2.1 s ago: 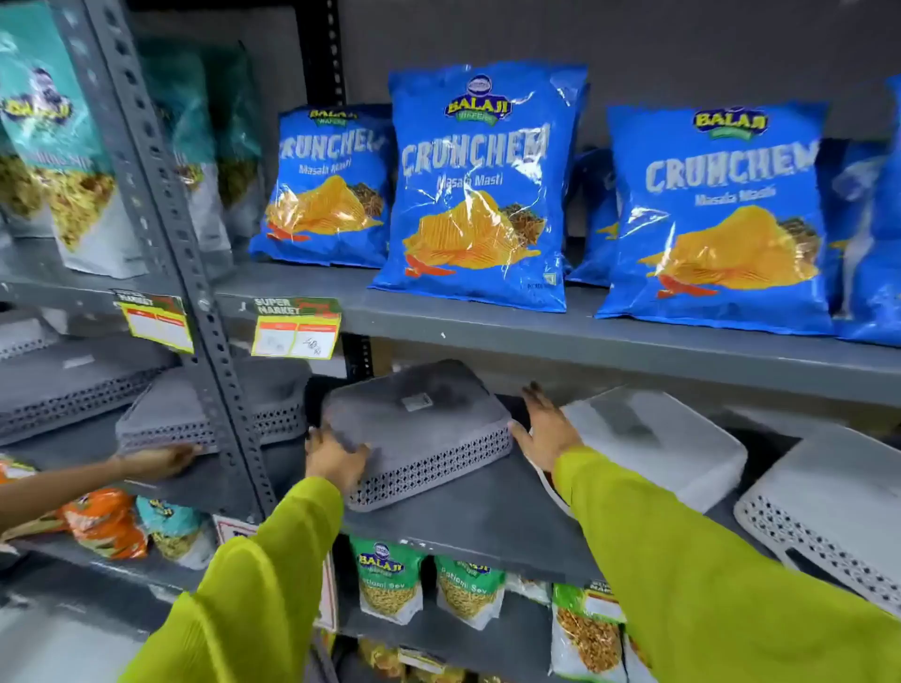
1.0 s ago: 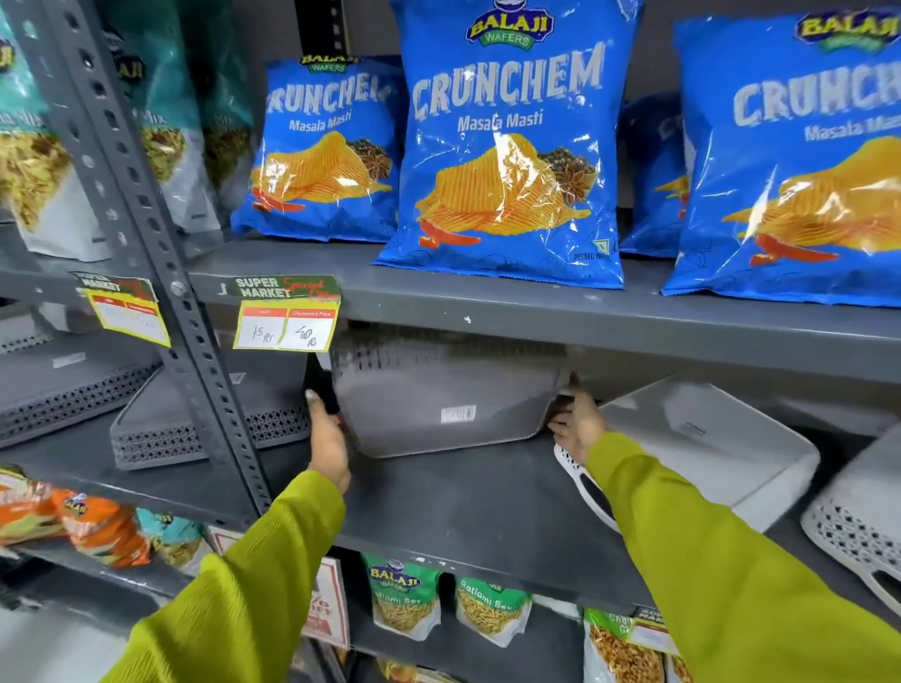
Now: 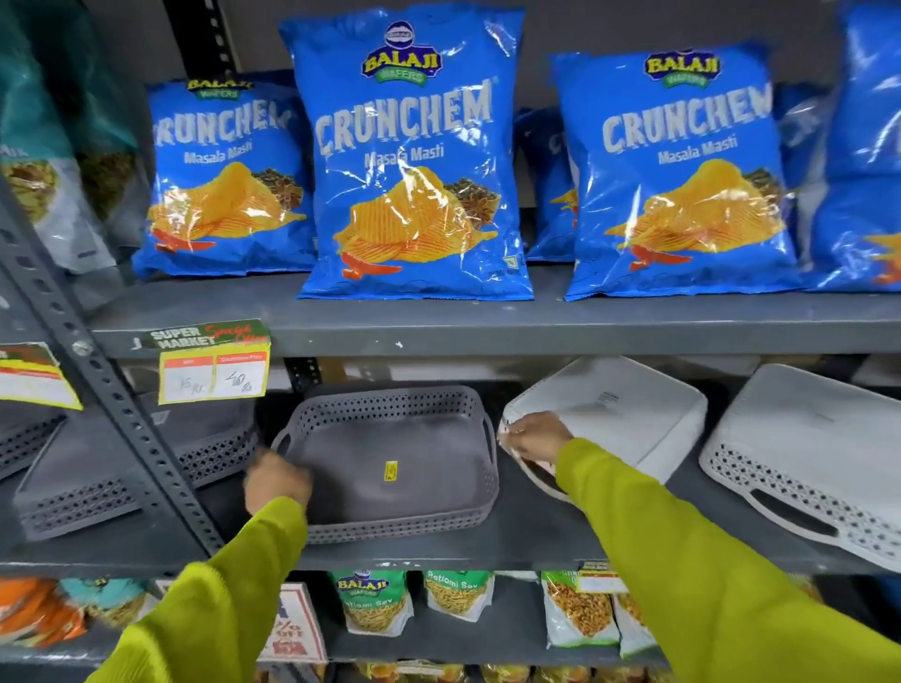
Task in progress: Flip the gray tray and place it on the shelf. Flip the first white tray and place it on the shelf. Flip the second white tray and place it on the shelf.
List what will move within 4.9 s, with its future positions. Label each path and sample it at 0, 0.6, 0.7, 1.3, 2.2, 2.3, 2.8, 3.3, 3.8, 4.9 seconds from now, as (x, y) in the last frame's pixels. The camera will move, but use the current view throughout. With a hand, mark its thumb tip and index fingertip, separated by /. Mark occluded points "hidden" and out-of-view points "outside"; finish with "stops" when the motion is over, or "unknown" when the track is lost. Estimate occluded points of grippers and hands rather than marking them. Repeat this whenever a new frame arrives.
gray perforated plastic tray: (387, 465) (363, 464) stops
white perforated plastic tray: (608, 423) (605, 438) (604, 438) (607, 432) (601, 449) (601, 451) (595, 453) stops
white perforated plastic tray: (809, 458) (809, 458) (809, 458) (809, 458) (809, 458) (809, 458) (809, 458) (809, 458) (795, 467) (779, 419)
left hand: (298, 478)/(274, 476) (543, 408)/(528, 416) (553, 422)/(527, 431) (578, 438)/(568, 439) (535, 437)/(537, 419) (529, 441)/(522, 417) (513, 439)/(514, 417) (535, 442)/(528, 410) (816, 486)/(788, 522) (805, 437)/(763, 397)
right hand: (498, 431)/(507, 448) (678, 401)/(680, 388) (686, 416)/(693, 392) (683, 394)/(685, 397) (705, 424)/(709, 423) (700, 422)/(709, 407) (687, 423)/(682, 418) (711, 419)/(719, 394) (882, 422)/(894, 408) outside

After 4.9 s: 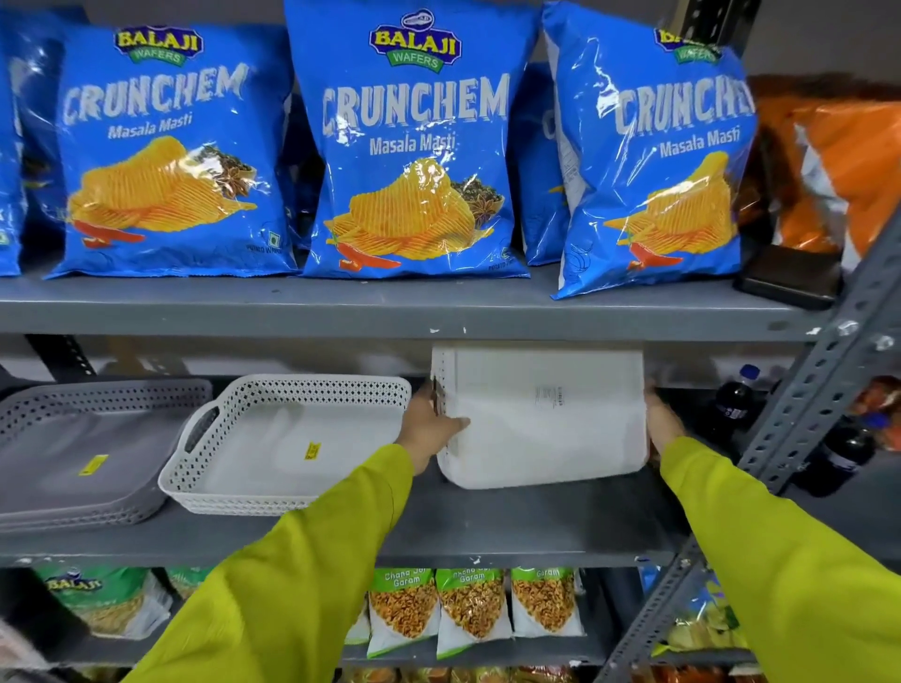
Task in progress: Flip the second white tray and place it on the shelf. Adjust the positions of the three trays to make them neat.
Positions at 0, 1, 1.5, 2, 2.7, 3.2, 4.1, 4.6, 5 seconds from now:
gray perforated plastic tray: (82, 453) (82, 453) (82, 453) (61, 456) (77, 457) (84, 450) stops
white perforated plastic tray: (541, 415) (526, 455) (519, 451) (504, 444) (464, 450) (457, 445) (443, 439) (453, 439) (455, 443)
left hand: (466, 429)/(449, 390) (416, 444)/(407, 442) (259, 455)/(258, 441) (162, 459)/(116, 447) (168, 474)/(177, 469) (169, 468)/(168, 462) (177, 465)/(184, 435) (180, 452)/(180, 432) (175, 458)/(176, 455)
right hand: (646, 362)/(637, 402) (620, 454)/(633, 418) (617, 441)/(619, 404) (406, 436)/(435, 432) (401, 475)/(420, 452) (395, 471)/(417, 459) (384, 481)/(405, 453) (393, 474)/(419, 448) (395, 470)/(417, 454)

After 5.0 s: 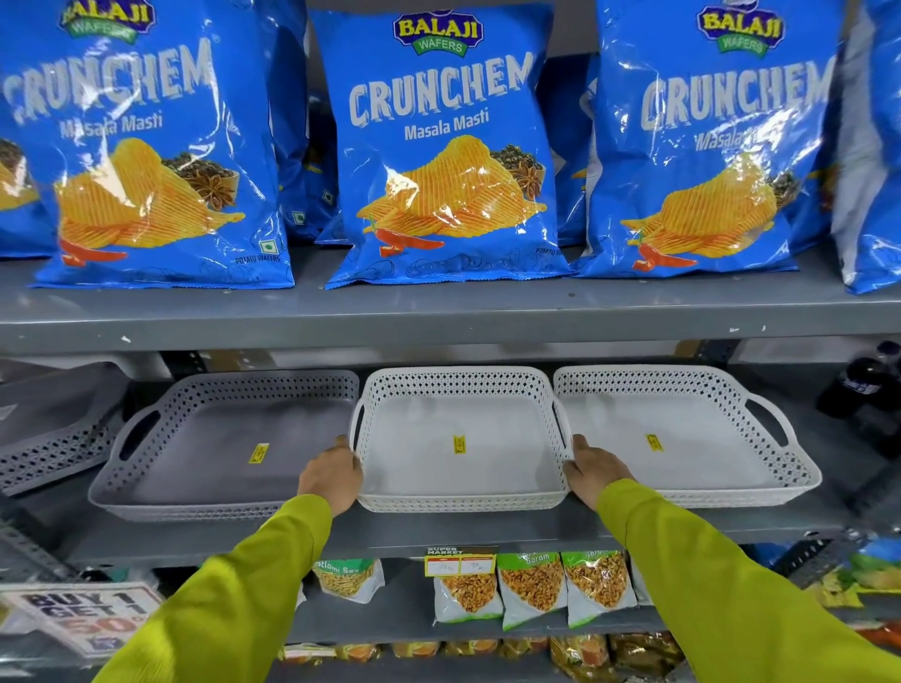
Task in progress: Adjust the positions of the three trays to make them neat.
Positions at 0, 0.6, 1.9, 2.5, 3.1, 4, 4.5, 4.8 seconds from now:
gray perforated plastic tray: (232, 445) (241, 429) (221, 467) (217, 474) stops
white perforated plastic tray: (459, 438) (456, 417) (457, 454) stops
white perforated plastic tray: (677, 435) (658, 412) (683, 456) stops
left hand: (351, 455)/(345, 452) (355, 433)/(348, 431) (345, 470)/(338, 461) stops
right hand: (568, 459)/(579, 442) (557, 432)/(566, 421) (572, 474)/(581, 457) stops

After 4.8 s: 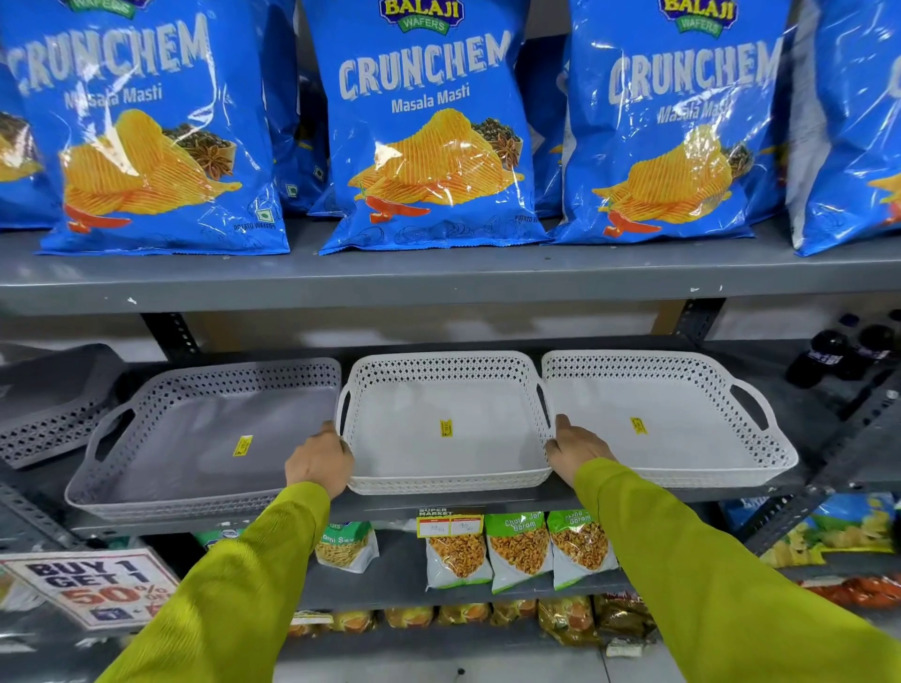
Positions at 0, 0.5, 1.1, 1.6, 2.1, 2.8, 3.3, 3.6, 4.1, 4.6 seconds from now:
right hand: (554, 438)/(563, 425) (553, 439)/(562, 420) (553, 438)/(562, 420) (553, 441)/(563, 417) (551, 444)/(563, 407) (545, 432)/(563, 413) (549, 446)/(563, 435) stops

